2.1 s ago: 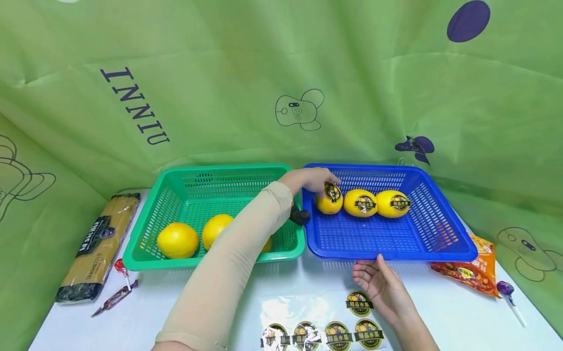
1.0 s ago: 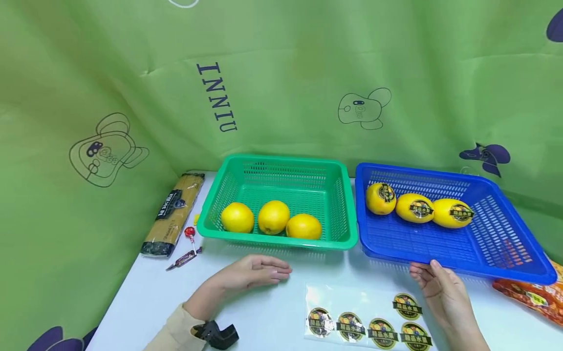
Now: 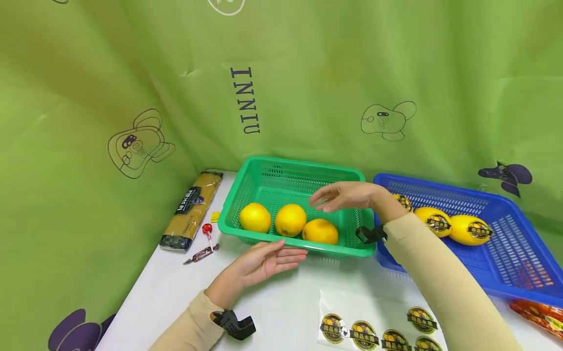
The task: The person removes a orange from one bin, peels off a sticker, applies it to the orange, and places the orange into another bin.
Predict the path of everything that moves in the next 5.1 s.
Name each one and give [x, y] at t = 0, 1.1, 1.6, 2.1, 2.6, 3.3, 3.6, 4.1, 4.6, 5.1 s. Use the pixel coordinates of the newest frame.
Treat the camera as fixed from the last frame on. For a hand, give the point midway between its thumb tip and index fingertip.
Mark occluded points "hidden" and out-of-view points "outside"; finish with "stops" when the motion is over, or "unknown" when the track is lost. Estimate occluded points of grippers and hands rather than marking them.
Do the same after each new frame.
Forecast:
orange: [320, 233] [361, 267] [356, 272] stops
round black and gold sticker: [421, 320] [421, 320] [421, 320] [421, 320] [421, 320] [421, 320] [421, 319] [415, 309] [364, 283] [355, 272]
left hand: [292, 247] [291, 244] [291, 242] [308, 264] [419, 332] [414, 316] [414, 315] [413, 313] [359, 281] [351, 271]
right hand: [319, 209] [363, 260] [362, 272] [367, 271] [422, 302] [423, 316] [428, 313] [426, 311] [375, 282] [366, 271]

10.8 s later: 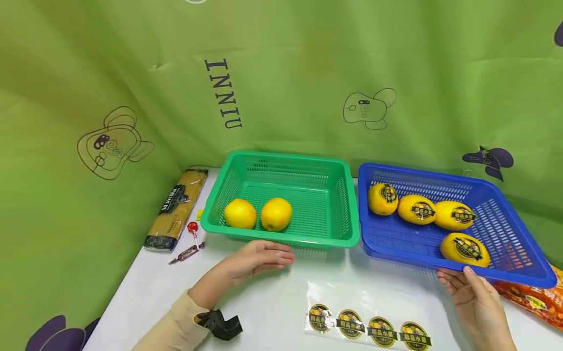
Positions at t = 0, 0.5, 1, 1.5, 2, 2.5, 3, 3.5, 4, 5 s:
orange: [276, 214] [276, 214] [276, 214] [275, 214] [321, 222] [348, 261] stops
round black and gold sticker: [320, 318] [320, 318] [320, 318] [320, 318] [320, 318] [320, 318] [320, 318] [320, 318] [319, 318] [350, 268]
left hand: [288, 254] [278, 240] [279, 241] [280, 242] [279, 239] [276, 239] [309, 275] [321, 303] [320, 303] [340, 272]
right hand: [459, 270] [384, 249] [278, 192] [275, 209] [327, 217] [355, 262] [356, 261] [348, 289] [327, 312] [363, 267]

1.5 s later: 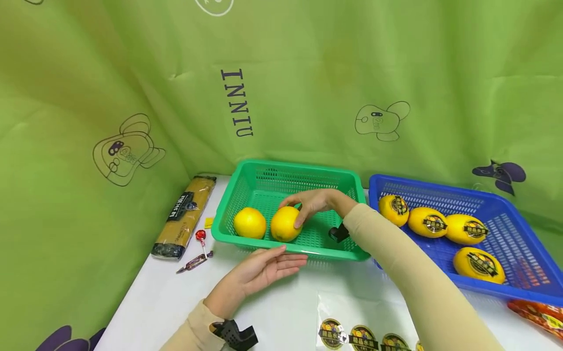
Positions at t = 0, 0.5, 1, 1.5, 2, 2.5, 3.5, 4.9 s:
orange: [286, 223] [338, 232] [361, 273] stops
round black and gold sticker: [332, 333] [332, 333] [332, 333] [332, 333] [332, 333] [330, 332] [363, 280] [364, 280]
left hand: [292, 251] [291, 249] [288, 249] [323, 287] [333, 316] [332, 316] [354, 284] [362, 279]
right hand: [285, 218] [344, 227] [367, 274] [368, 273] [362, 302] [340, 326] [377, 280] [375, 282]

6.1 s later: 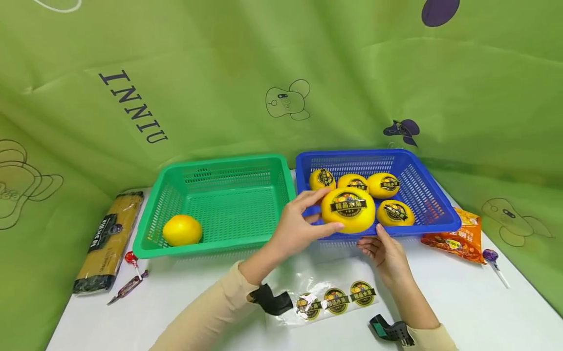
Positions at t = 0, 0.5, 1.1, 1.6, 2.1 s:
orange: [348, 210] [361, 180] [360, 214] stops
round black and gold sticker: [348, 204] [370, 173] [367, 214] [359, 208] [359, 208]
left hand: [338, 206] [361, 172] [364, 207] [361, 199] [312, 196]

